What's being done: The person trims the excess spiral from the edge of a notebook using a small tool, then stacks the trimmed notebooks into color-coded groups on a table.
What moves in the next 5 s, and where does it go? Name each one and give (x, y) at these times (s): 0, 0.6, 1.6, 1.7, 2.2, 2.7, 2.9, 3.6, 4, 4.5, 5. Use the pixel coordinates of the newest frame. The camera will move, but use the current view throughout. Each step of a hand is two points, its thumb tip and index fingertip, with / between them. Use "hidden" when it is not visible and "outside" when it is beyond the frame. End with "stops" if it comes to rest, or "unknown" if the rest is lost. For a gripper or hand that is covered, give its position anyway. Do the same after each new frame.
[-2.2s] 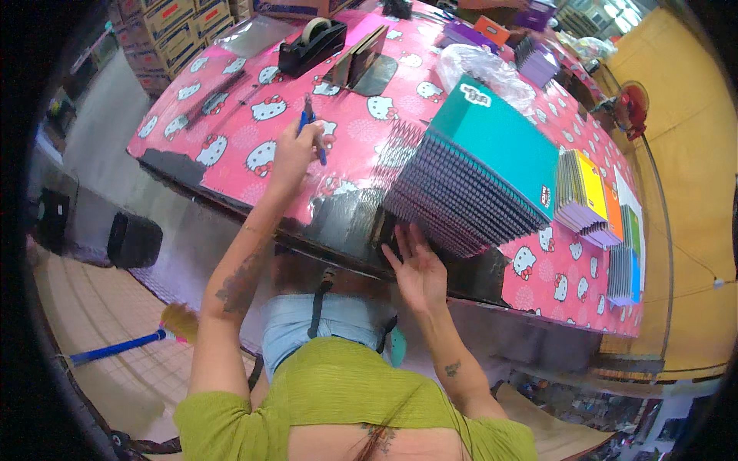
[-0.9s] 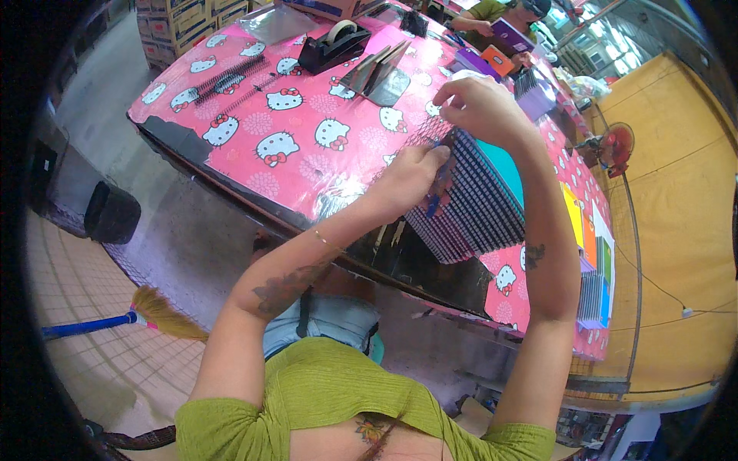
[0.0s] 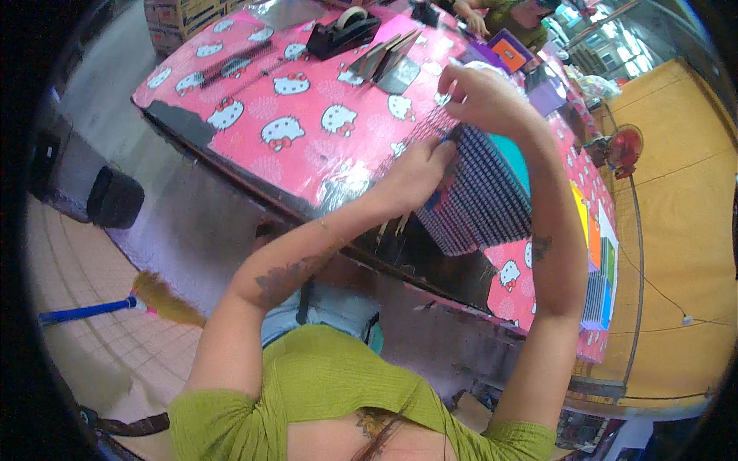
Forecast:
blue-handled cutting pliers: (444, 167) (439, 168) (433, 174) (433, 172) (424, 177) (423, 183) (421, 178) (422, 184) (419, 179) (415, 181) (412, 183)
left hand: (451, 144)/(454, 162) (445, 147)/(446, 168) (436, 159)/(436, 177) (438, 154)/(437, 173) (429, 161)/(427, 181) (428, 169)/(426, 185) (429, 161)/(425, 181) (431, 172)/(430, 188) (427, 166)/(424, 182) (420, 167)/(420, 185) (418, 170)/(415, 188)
right hand: (449, 103)/(448, 88) (438, 112)/(451, 105) (427, 117)/(439, 107) (427, 120)/(441, 111) (416, 92)/(427, 87) (425, 120)/(435, 111) (427, 129)/(435, 118) (425, 123)/(434, 112) (426, 120)/(430, 119) (418, 124)/(420, 125) (417, 132)/(417, 130)

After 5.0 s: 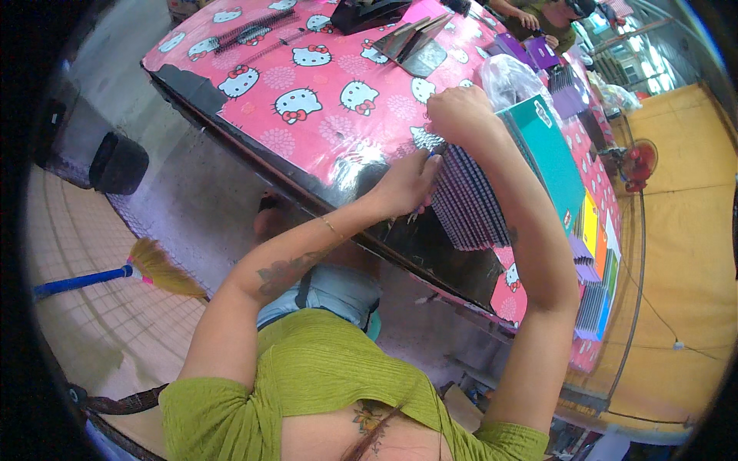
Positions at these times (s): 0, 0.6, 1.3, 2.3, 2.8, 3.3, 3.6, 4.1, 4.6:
blue-handled cutting pliers: (430, 171) (424, 179) (419, 181) (413, 188) (412, 190) (408, 193) stops
left hand: (438, 158)/(433, 177) (431, 169)/(427, 186) (426, 166)/(421, 182) (417, 172)/(414, 186) (416, 176)/(414, 194) (413, 178)/(408, 196) (413, 173)/(410, 193) stops
right hand: (440, 118)/(440, 116) (435, 119)/(434, 117) (430, 125)/(429, 125) (422, 133)/(421, 132) (418, 138)/(417, 135) (414, 137)/(412, 133) (413, 139)/(412, 136) (410, 140)/(410, 137) (405, 140)/(405, 139)

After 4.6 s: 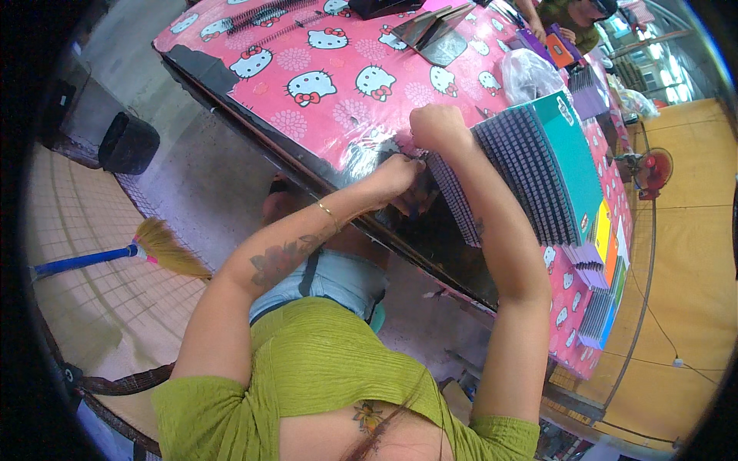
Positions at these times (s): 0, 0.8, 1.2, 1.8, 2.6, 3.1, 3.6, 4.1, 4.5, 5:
blue-handled cutting pliers: (416, 182) (417, 182) (412, 184) (377, 165) (336, 118) (422, 105) (480, 142) (475, 144) (471, 140) (470, 148)
bunch of black spiral offcuts: hidden hidden hidden (454, 117) (535, 94) hidden hidden hidden hidden hidden
left hand: (424, 163)/(427, 184) (425, 163)/(426, 185) (422, 165)/(422, 185) (386, 138)/(384, 152) (339, 110)/(345, 115) (407, 108)/(412, 103) (469, 129)/(482, 132) (466, 135)/(476, 133) (469, 142)/(477, 125) (461, 133)/(472, 139)
right hand: (421, 130)/(422, 128) (419, 130)/(421, 128) (416, 130)/(418, 129) (457, 121)/(461, 101) (586, 116)/(568, 117) (625, 141)/(611, 91) (517, 142)/(512, 99) (517, 149)/(513, 106) stops

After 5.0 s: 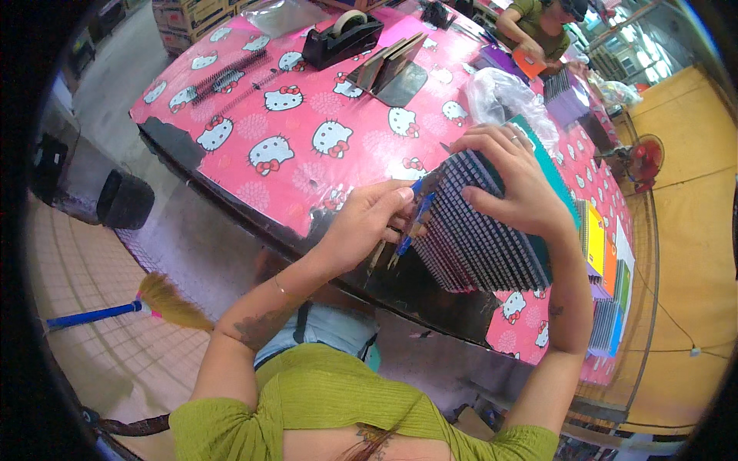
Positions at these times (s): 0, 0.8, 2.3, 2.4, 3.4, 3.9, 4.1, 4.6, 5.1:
blue-handled cutting pliers: (419, 203) (404, 185) (404, 212) (403, 212) (395, 216) stops
left hand: (404, 190)/(423, 190) (397, 201)/(410, 173) (396, 196)/(407, 217) (396, 196)/(408, 214) (382, 208)/(399, 206) (388, 209)/(394, 205) (383, 206)/(395, 216) (384, 209)/(391, 224) (385, 204)/(391, 221)
right hand: (472, 194)/(462, 147) (457, 191)/(454, 142) (470, 198)/(459, 147) stops

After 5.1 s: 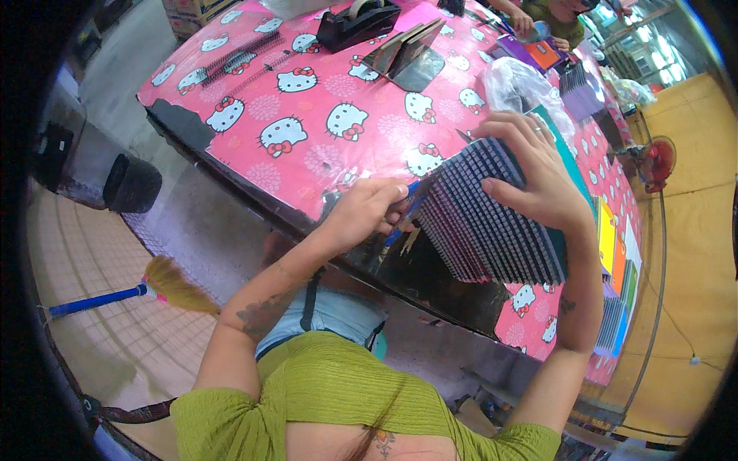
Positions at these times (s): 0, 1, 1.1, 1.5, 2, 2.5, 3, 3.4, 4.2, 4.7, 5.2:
blue-handled cutting pliers: (409, 202) (402, 199) (403, 203) (400, 203) (400, 202) (400, 200) (393, 214) (392, 216) (385, 213) (383, 217) (379, 218)
left hand: (402, 189)/(407, 207) (402, 198)/(399, 205) (403, 199)/(395, 197) (398, 200)/(401, 195) (393, 195)/(397, 210) (391, 203)/(396, 192) (389, 201)/(392, 218) (386, 204)/(395, 218) (382, 203)/(379, 219) (379, 202)/(381, 220) (376, 202)/(381, 216)

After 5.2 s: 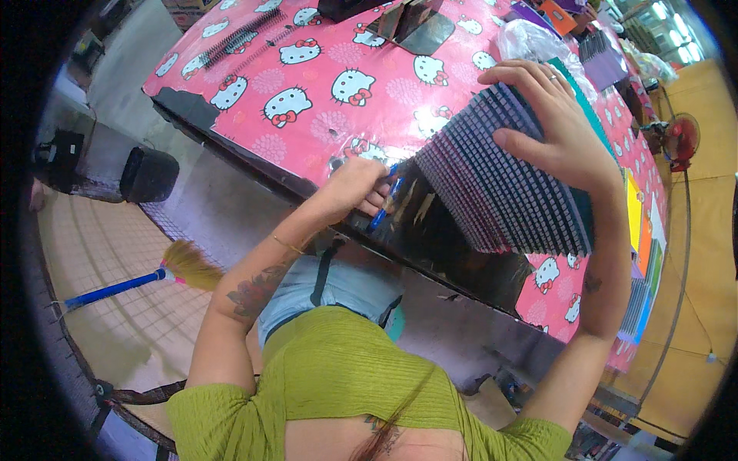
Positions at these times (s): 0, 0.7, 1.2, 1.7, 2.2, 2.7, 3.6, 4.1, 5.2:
blue-handled cutting pliers: (391, 184) (390, 181) (393, 175) (368, 127) (300, 83) stops
stack of teal spiral notebooks: (536, 158) (536, 158) (536, 158) (536, 158) (536, 158) (536, 158) (536, 158) (536, 158) (595, 214)
left hand: (386, 167)/(393, 182) (388, 164)/(395, 181) (388, 159)/(391, 178) (361, 134)/(352, 132) (345, 137)/(355, 107) (357, 177)/(377, 148) (375, 164)/(388, 134) (470, 168)/(465, 176) (548, 230)/(526, 190)
right hand: (506, 136)/(492, 81) (507, 137)/(496, 78) (504, 133)/(495, 77) (648, 83)/(612, 20) (572, 366)/(573, 356) (332, 335)/(328, 328) (485, 341)/(487, 343) (612, 176)/(568, 155) (589, 292)/(578, 251)

